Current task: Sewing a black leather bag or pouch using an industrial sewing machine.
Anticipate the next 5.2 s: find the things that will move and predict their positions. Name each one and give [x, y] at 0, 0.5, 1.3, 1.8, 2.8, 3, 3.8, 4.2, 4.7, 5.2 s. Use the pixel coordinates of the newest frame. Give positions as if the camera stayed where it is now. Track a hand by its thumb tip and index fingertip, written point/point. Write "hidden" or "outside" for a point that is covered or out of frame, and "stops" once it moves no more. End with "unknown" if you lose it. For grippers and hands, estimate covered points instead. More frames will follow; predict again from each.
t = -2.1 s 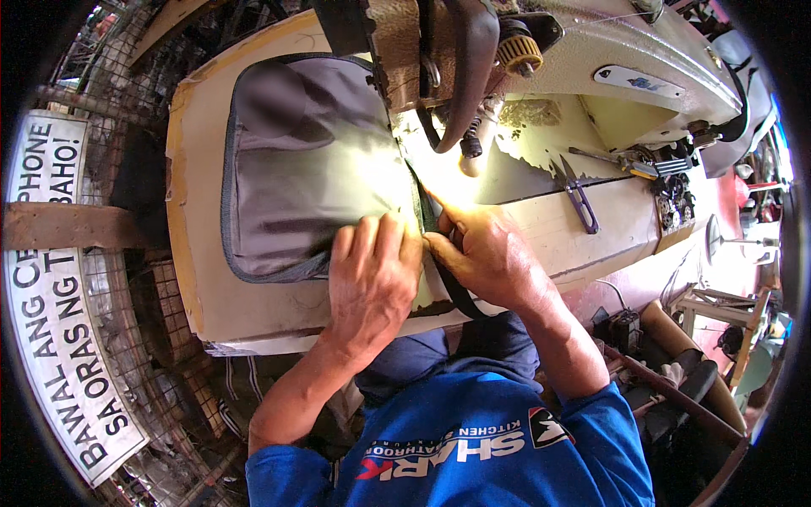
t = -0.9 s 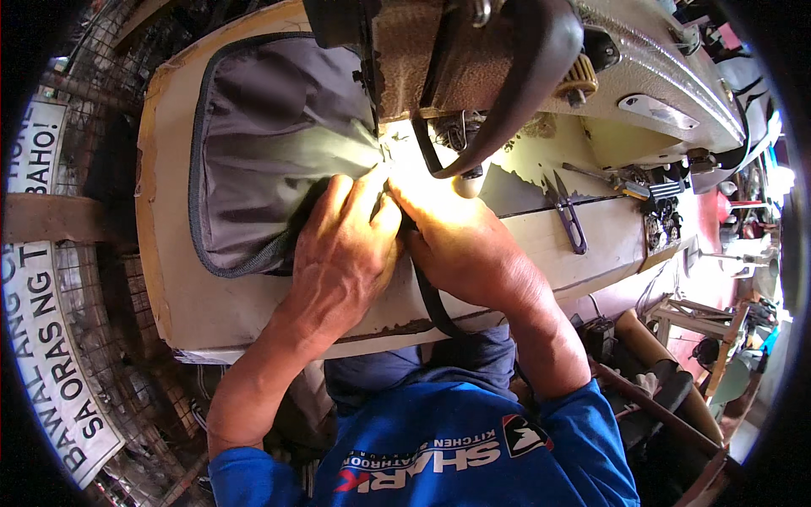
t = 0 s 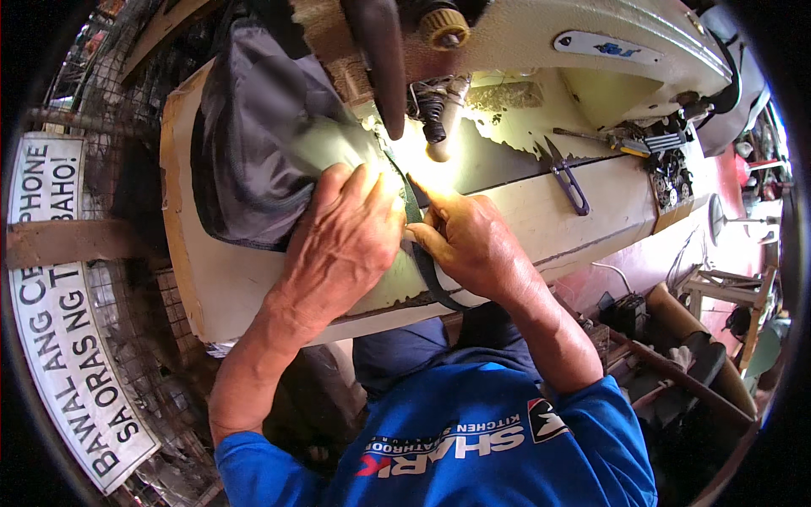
dark gray fabric pouch: [276, 150] [279, 159] [285, 148] [281, 132] [281, 115] [279, 109] [271, 102] [270, 138] [284, 118] [282, 115]
black binding tape strip: [426, 264] [425, 275] [431, 276] [429, 269] [420, 246] [420, 246] [420, 246] [420, 246] [420, 246] [405, 184]
purple thread snips: [566, 177] [566, 177] [566, 177] [566, 177] [560, 169] [557, 166] [347, 203] [460, 232] [585, 177] [585, 177]
left hand: [391, 225]/[395, 203] [394, 234]/[396, 207] [398, 226]/[402, 203] [393, 210]/[398, 184] [306, 204]/[304, 172] [328, 185]/[324, 169] [348, 151]/[325, 141] [244, 379]/[248, 328] [330, 209]/[326, 173] [350, 189]/[358, 170]
right hand: [415, 230]/[419, 206] [414, 231]/[405, 208] [423, 237]/[427, 225] [419, 216]/[422, 209] [558, 181]/[568, 154] [558, 177]/[565, 156] [336, 206]/[354, 230] [464, 242]/[465, 229] [446, 209]/[465, 177] [409, 208]/[422, 199]

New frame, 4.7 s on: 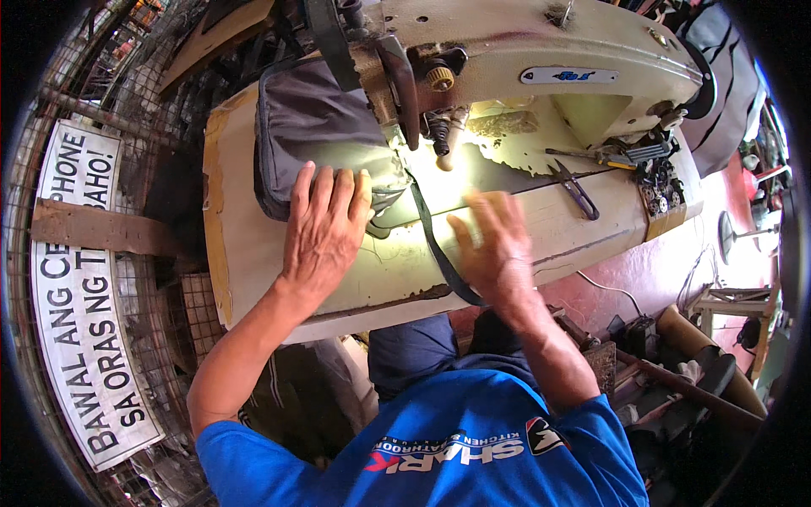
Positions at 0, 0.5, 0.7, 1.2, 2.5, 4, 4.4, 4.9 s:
dark gray fabric pouch: [327, 137] [326, 135] [316, 138] [315, 153] [326, 151] [308, 128] stops
black binding tape strip: [433, 245] [425, 196] [419, 205] [416, 213] [449, 283] [436, 240] stops
left hand: [362, 214]/[361, 183] [380, 198]/[387, 183] [377, 209]/[388, 198] [379, 217]/[392, 196] [393, 213]/[398, 189] [369, 190]/[370, 182] [367, 192]/[389, 183] [384, 194]/[385, 186]
right hand: [458, 219]/[474, 192] [428, 217]/[439, 210] [417, 226]/[430, 224] [415, 230]/[420, 206] [429, 217]/[423, 204] [350, 217]/[354, 183] [386, 240]/[391, 202] [391, 230]/[386, 199]

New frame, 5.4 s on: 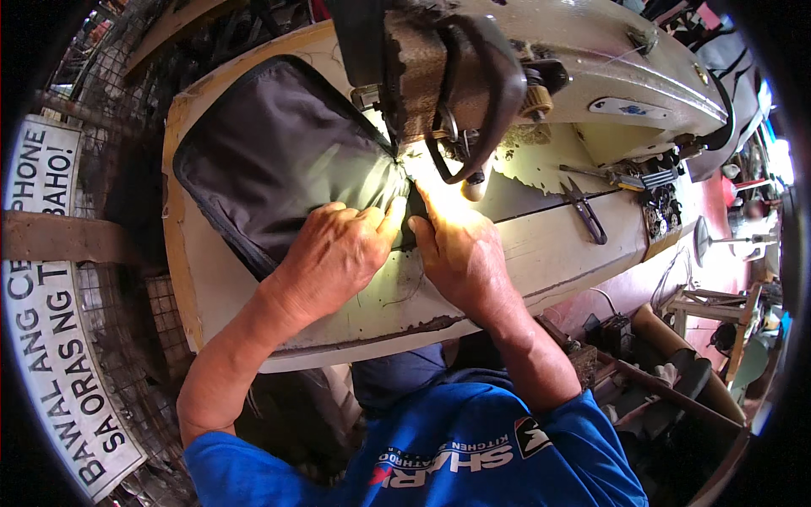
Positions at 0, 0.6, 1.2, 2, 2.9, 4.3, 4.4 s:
dark gray fabric pouch: [285, 162] [282, 163] [278, 178] [281, 194] [288, 209] [296, 224] [293, 226]
black binding tape strip: [414, 209] [414, 210] [414, 210] [423, 256] [433, 290] [445, 292] [451, 298]
left hand: [373, 244]/[383, 228] [370, 235]/[386, 199] [379, 237]/[386, 203] [389, 254]/[389, 236] [403, 266]/[403, 258] [414, 262]/[410, 251] [417, 263]/[413, 250]
right hand: [417, 224]/[423, 183] [410, 239]/[407, 222] [411, 226]/[416, 210] [412, 233]/[410, 208] [414, 236]/[410, 199] [430, 255]/[425, 229] [428, 254]/[420, 230]

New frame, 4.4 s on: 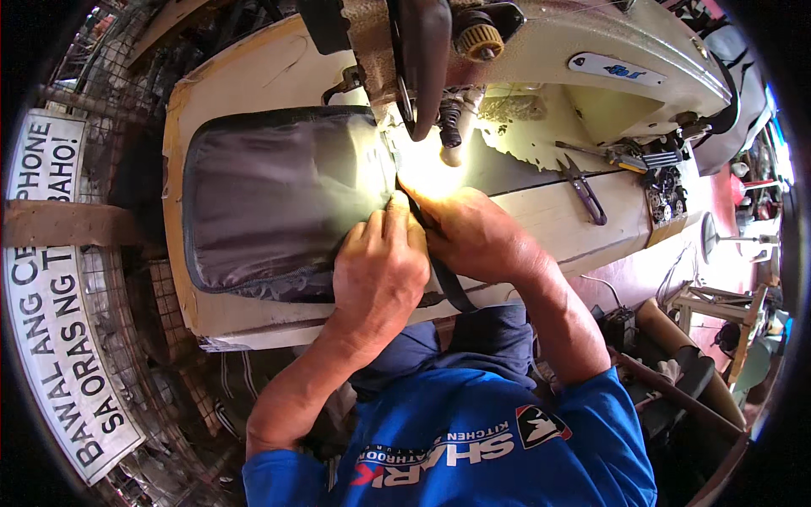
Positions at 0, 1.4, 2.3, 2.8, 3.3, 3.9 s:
black binding tape strip: [444, 276] [430, 217] [432, 206] [432, 211] [436, 208] hidden
purple thread snips: [583, 190] [583, 190] [495, 189] [441, 191] [428, 182] [550, 163]
left hand: [408, 238]/[405, 225] [467, 255]/[426, 228] [458, 261]/[457, 221] [457, 262]/[459, 221] [460, 259]/[462, 213] [509, 306]/[532, 276]
right hand: [419, 229]/[411, 205] [710, 125]/[723, 116] [483, 185]/[469, 175] [459, 194]/[444, 179] [451, 195]/[432, 180] [534, 214]/[542, 165]

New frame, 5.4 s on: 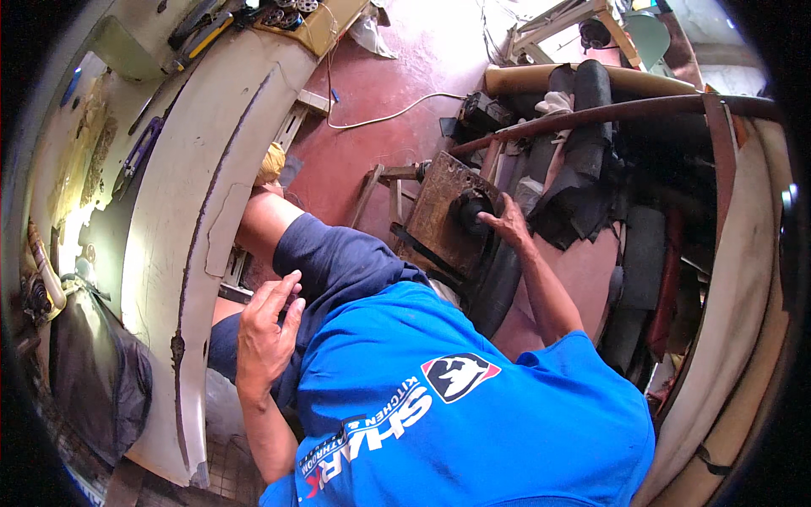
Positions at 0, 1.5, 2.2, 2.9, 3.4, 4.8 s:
roll of black binding tape: [471, 210] [365, 197] [280, 225] [262, 281] [239, 252] [221, 306]
left hand: [300, 303]/[300, 273] [362, 196]/[334, 181] [263, 262]/[253, 208] [273, 295]/[243, 267] [193, 261]/[180, 217] [161, 285]/[155, 249]
right hand: [488, 213]/[507, 192] [375, 203]/[375, 188] [484, 142]/[465, 71] [299, 285]/[269, 247] [276, 228]/[255, 163] [254, 259]/[197, 225]

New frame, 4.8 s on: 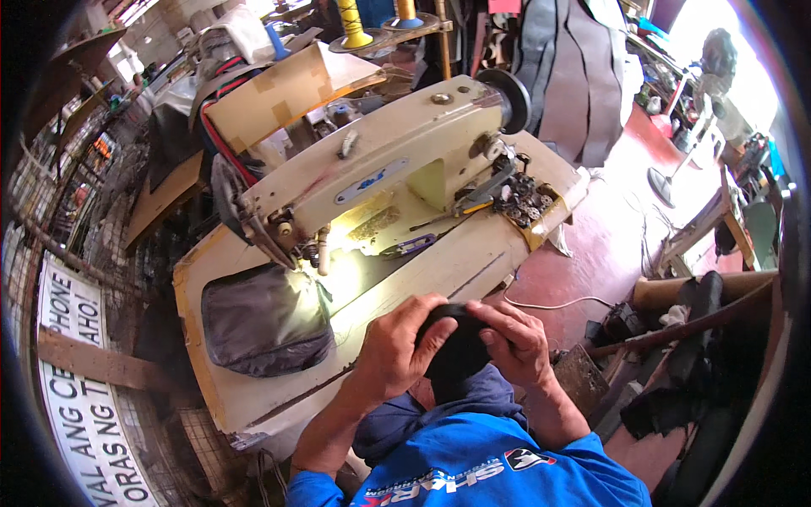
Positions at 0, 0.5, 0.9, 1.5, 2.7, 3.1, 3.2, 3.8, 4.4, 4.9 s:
roll of black binding tape: [454, 342] [446, 368] [451, 344] [452, 356] [467, 343] [498, 335] [503, 344] [614, 356] hidden hidden
left hand: [440, 313]/[435, 299] [451, 328]/[444, 317] [457, 355]/[458, 308] [457, 325]/[456, 307] [435, 312]/[448, 293] [459, 301]/[468, 281] [481, 309]/[488, 290] [567, 350]/[569, 320] [338, 351]/[342, 333] [337, 339]/[326, 313]
right hand: [477, 334]/[472, 303] [448, 364]/[441, 322] [518, 329]/[498, 288] [464, 341]/[457, 312] [486, 350]/[492, 308] [517, 335]/[525, 302] [520, 331]/[519, 303] [637, 361]/[642, 351] [699, 353]/[702, 349] [363, 299]/[362, 290]

